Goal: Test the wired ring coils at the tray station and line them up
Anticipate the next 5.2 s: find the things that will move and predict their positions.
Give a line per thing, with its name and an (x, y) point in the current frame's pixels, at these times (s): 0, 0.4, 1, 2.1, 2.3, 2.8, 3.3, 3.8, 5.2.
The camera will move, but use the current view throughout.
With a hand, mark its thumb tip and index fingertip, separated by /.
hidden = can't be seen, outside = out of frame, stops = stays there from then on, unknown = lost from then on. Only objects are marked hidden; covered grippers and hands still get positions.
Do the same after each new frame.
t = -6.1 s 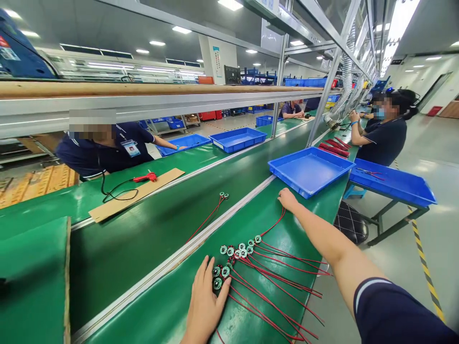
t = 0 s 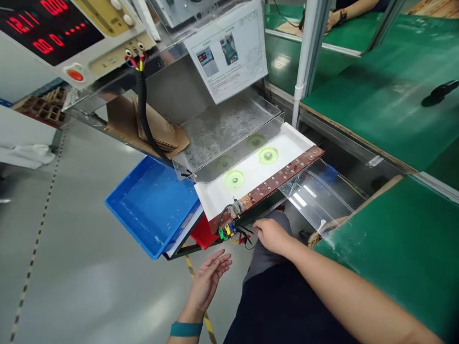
left hand: (221, 255)/(224, 248) (226, 244)/(233, 242) (240, 240)/(240, 232) (240, 242)/(240, 241) (240, 242)/(240, 241) (240, 243)/(240, 242) (239, 246)/(238, 243) (241, 247)/(239, 243) (242, 247)/(242, 245)
right hand: (260, 229)/(252, 228) (262, 236)/(261, 233) (257, 247)/(257, 244) (245, 240)/(245, 245) (245, 240)/(246, 246) (248, 242)/(245, 244) (255, 241)/(249, 240) (249, 246)/(248, 246) (247, 240)/(244, 241)

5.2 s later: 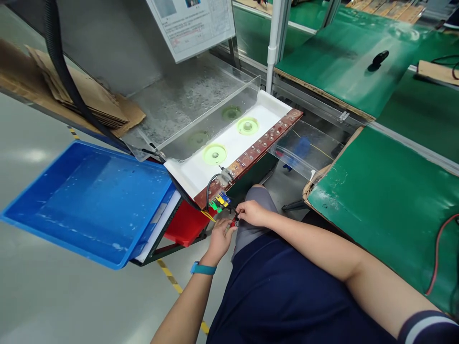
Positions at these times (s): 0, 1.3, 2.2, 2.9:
right hand: (239, 217)/(236, 218) (234, 217)/(234, 218) (242, 222)/(242, 222) (234, 226)/(236, 224)

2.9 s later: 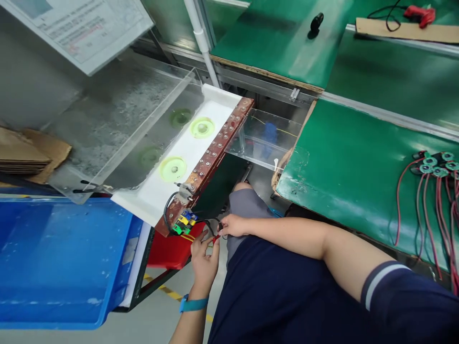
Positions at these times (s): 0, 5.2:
left hand: (217, 240)/(215, 238) (327, 160)/(320, 151)
right hand: (218, 236)/(218, 233) (328, 164)/(324, 162)

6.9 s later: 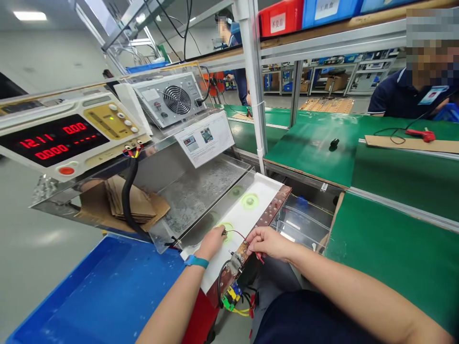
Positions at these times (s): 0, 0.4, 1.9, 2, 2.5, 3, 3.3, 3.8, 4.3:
left hand: (224, 237)/(225, 235) (224, 234)/(222, 231) (230, 273)/(232, 278) (232, 272)/(233, 269) (230, 273)/(227, 280) (230, 281)/(228, 289) (228, 284)/(225, 295) (231, 284)/(227, 292) (233, 285)/(233, 287)
right hand: (250, 250)/(249, 243) (240, 253)/(244, 246) (234, 278)/(234, 286) (233, 279)/(232, 287) (232, 282)/(233, 288) (233, 286)/(237, 295) (239, 284)/(241, 288) (285, 250)/(282, 254) (289, 252)/(285, 254)

